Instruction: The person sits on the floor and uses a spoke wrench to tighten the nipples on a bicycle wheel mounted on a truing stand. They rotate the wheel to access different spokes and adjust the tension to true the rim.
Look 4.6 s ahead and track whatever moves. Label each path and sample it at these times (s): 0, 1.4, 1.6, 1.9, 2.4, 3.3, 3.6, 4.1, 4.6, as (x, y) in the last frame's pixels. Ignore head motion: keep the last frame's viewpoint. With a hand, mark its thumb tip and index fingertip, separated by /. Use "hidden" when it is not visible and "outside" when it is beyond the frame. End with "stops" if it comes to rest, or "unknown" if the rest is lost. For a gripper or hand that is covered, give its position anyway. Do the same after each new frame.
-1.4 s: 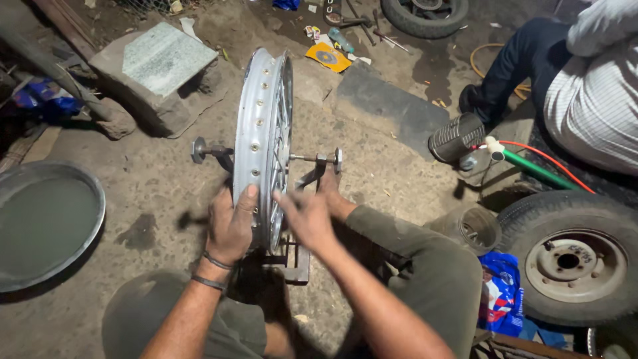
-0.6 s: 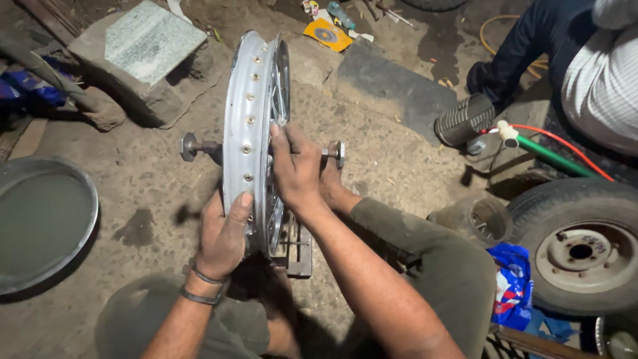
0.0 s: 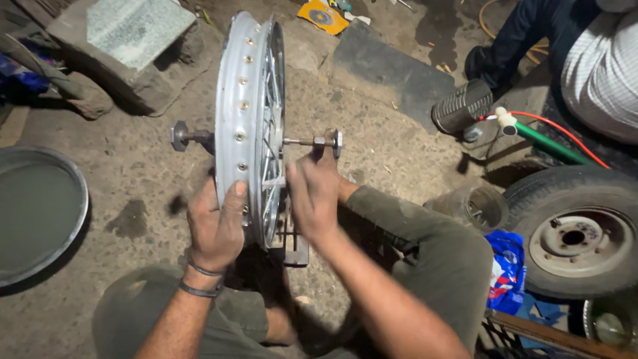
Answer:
silver spoked wheel: (251, 134) (228, 141) (228, 140) (232, 147) (220, 205) (239, 134) (230, 145) stops
small metal spoke wrench: (275, 182) (243, 162) (238, 177) (235, 186) (240, 186) (249, 187) (321, 212) (310, 216) (297, 228)
left hand: (239, 184)/(244, 177) (213, 195)/(214, 180) (205, 195)/(202, 179) (202, 197)/(202, 183) (218, 194)/(217, 184) (224, 182)/(215, 176) (222, 66)/(233, 57) (206, 254)/(214, 239) (212, 233)/(221, 220)
right hand: (284, 168)/(285, 181) (252, 164)/(253, 145) (243, 187)/(249, 176) (236, 209)/(244, 196) (197, 197)/(205, 190) (251, 196)/(252, 194) (314, 214)/(308, 219) (311, 223)/(310, 208) (291, 239)/(293, 227)

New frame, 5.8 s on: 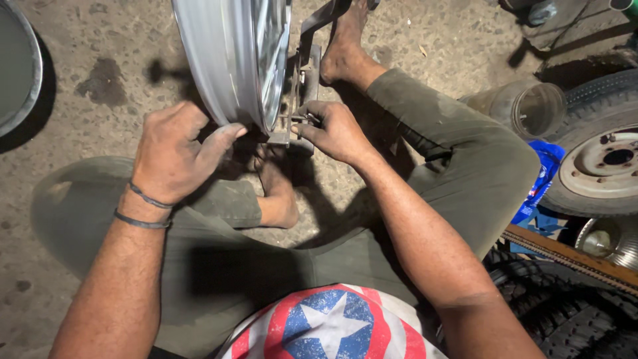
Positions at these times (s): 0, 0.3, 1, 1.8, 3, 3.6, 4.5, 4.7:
silver spoked wheel: (235, 50) (232, 48) (233, 57) (218, 40) outside outside outside outside
small metal spoke wrench: (302, 119) (302, 117) (302, 118) (318, 100) hidden hidden (254, 52) (284, 28)
left hand: (238, 130)/(228, 115) (237, 128)/(230, 122) (208, 85)/(191, 73) (232, 127)/(230, 104) (233, 96)/(229, 84) (234, 95)/(226, 89) (210, 85)/(201, 62) (209, 84)/(200, 62)
right hand: (297, 132)/(299, 119) (295, 131)/(298, 117) (295, 131)/(297, 117) (320, 109)/(315, 89) (274, 74)/(274, 48) (268, 93)/(269, 102) (248, 65)/(268, 48) (270, 37)/(286, 32)

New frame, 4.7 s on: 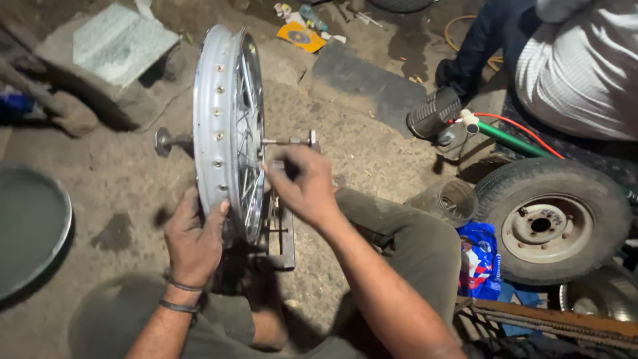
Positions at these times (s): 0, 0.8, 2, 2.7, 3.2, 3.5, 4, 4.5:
silver spoked wheel: (229, 135) (257, 152) (249, 143) (239, 166) (245, 188) stops
small metal spoke wrench: (269, 165) hidden (255, 200) (296, 202) (329, 203) (306, 206) (283, 219) (282, 222)
left hand: (222, 201)/(216, 189) (210, 205)/(212, 189) (224, 180)/(233, 175) (220, 128)/(227, 128) (186, 250)/(189, 236) (189, 219)/(193, 206) (220, 244)/(208, 238) (238, 249)/(229, 230)
right hand: (261, 170)/(271, 166) (245, 153)/(251, 163) (267, 199)/(262, 209) (305, 210)/(297, 219) (325, 204)/(323, 203) (300, 213)/(306, 208) (285, 224)/(288, 217) (286, 226)/(287, 218)

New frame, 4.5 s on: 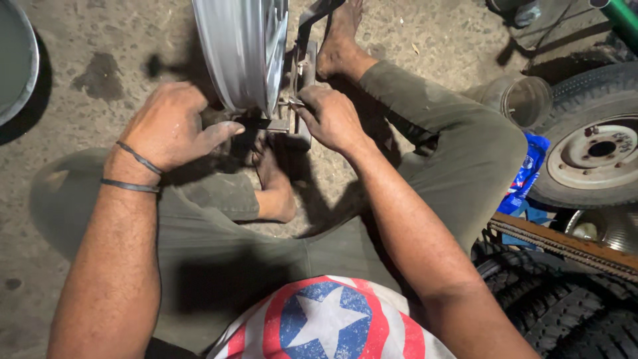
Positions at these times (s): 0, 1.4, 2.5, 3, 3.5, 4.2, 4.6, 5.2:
small metal spoke wrench: (293, 104) hidden (384, 12) (448, 32) (458, 9) hidden hidden (344, 163)
metal truing stand: (298, 82) (262, 103) (293, 130) (320, 130) (344, 118) (315, 110) (306, 103) (300, 112)
left hand: (236, 131)/(224, 104) (226, 110)/(222, 99) (234, 152)/(240, 134) (259, 135)/(273, 108) (280, 146)/(290, 123) (294, 136)/(302, 113) (276, 124)/(288, 109) (284, 100)/(286, 105)
right hand: (298, 110)/(300, 100) (320, 97)/(313, 73) (382, 24)/(385, 10) (438, 22)/(447, 25) (446, 7)/outside unknown

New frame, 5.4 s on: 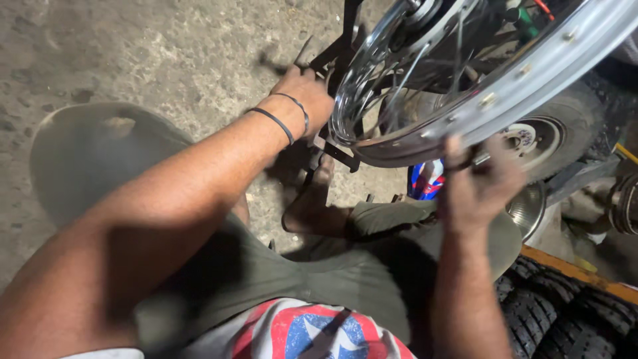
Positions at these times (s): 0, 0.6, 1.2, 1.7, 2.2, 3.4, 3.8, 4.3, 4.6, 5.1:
metal truing stand: (327, 118) (326, 118) (329, 132) (323, 138) (330, 129) (336, 121) (335, 123) (336, 123) (348, 64) (348, 64)
left hand: (315, 110)/(317, 109) (313, 108)/(314, 109) (314, 106)/(312, 109) (317, 106)/(316, 107) (311, 112)/(316, 108) (313, 110)/(312, 112) (315, 104)/(316, 108) (314, 105)/(315, 111) (334, 93)/(329, 85) (388, 151)/(394, 121)
right hand: (456, 137)/(458, 125) (374, 155)/(376, 151) (394, 147)/(398, 139) (364, 157)/(360, 141) (365, 154)/(364, 139) (368, 155)/(373, 136) (371, 154)/(369, 136) (367, 151)/(369, 136) (368, 158)/(368, 137) (365, 154)/(375, 136)

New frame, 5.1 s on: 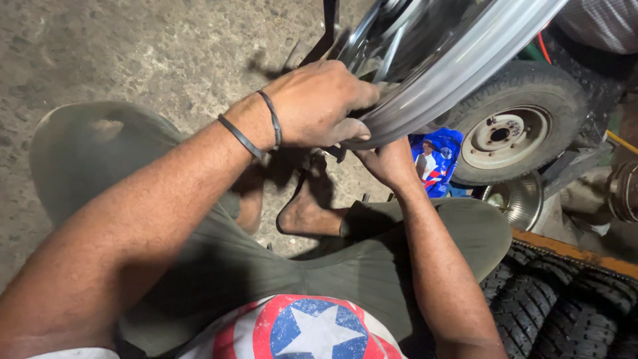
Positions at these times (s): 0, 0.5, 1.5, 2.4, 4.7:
left hand: (364, 135)/(369, 105) (361, 135)/(356, 112) (374, 141)/(365, 97) (397, 115)/(392, 79) unknown
right hand: (350, 145)/(358, 127) (350, 146)/(359, 124) (353, 148)/(360, 124) (350, 148)/(360, 126) (421, 108)/(431, 94)

